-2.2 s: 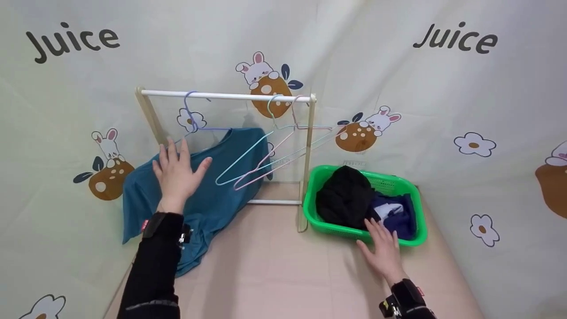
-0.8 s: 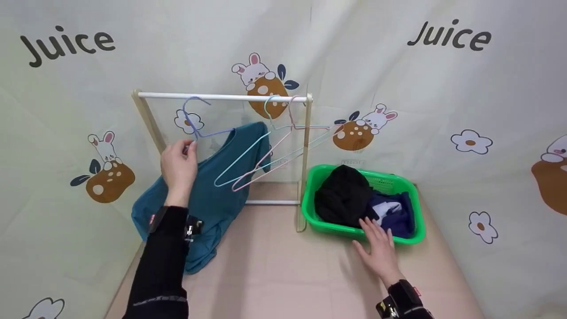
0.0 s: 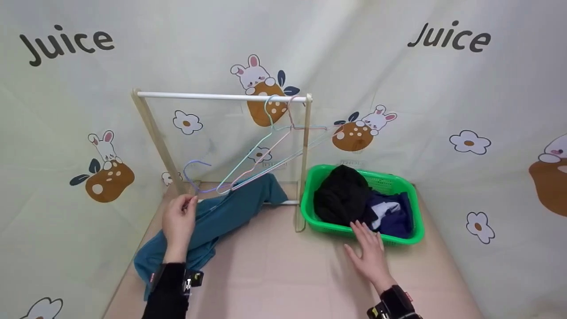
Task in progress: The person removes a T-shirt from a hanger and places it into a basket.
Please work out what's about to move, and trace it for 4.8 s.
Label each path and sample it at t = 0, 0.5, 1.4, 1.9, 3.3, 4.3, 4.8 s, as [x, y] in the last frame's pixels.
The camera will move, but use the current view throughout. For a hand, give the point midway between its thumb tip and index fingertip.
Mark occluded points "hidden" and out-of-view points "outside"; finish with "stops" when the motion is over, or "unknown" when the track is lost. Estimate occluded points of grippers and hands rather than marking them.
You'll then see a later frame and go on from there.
teal T-shirt: [211, 222] [222, 234] [251, 251] [257, 252] [267, 258] [263, 253] [260, 255]
blue wire hanger: [203, 191] [226, 216] [260, 237] [268, 233] [292, 242] [324, 222] [314, 224]
left hand: [191, 201] [206, 224] [246, 240] [246, 235] [270, 243] [235, 233] [244, 227]
right hand: [345, 237] [335, 240] [309, 242] [330, 239] [323, 253] [367, 246] [359, 245]

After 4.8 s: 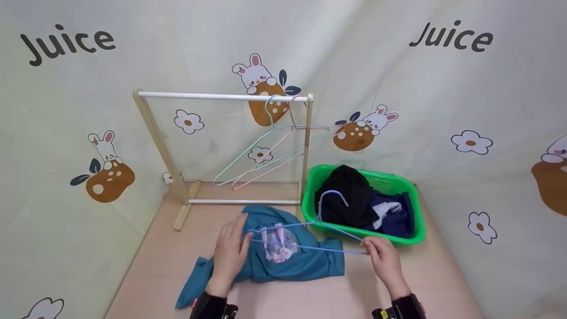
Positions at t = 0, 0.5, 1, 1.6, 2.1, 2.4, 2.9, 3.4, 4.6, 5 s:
blue wire hanger: [315, 224] [303, 226] [257, 192] [184, 168] [193, 147] [208, 134] [231, 133] [238, 130] stops
left hand: [245, 227] [241, 238] [203, 228] [155, 225] [150, 207] [157, 190] [175, 173] [176, 183] [220, 227] [221, 227]
right hand: [361, 245] [352, 240] [359, 231] [351, 239] [345, 243] [340, 245] [327, 247] [301, 254] [293, 270] [308, 238]

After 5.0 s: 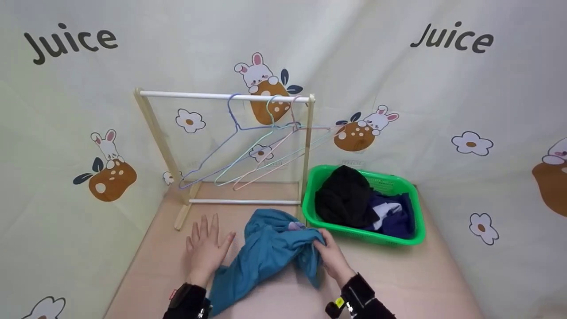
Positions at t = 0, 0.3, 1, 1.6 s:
teal T-shirt: [268, 251] [304, 237] [367, 166] [365, 195]
left hand: [222, 226] [227, 228] [234, 236] [237, 241]
right hand: [308, 238] [335, 208] [398, 150] [374, 203]

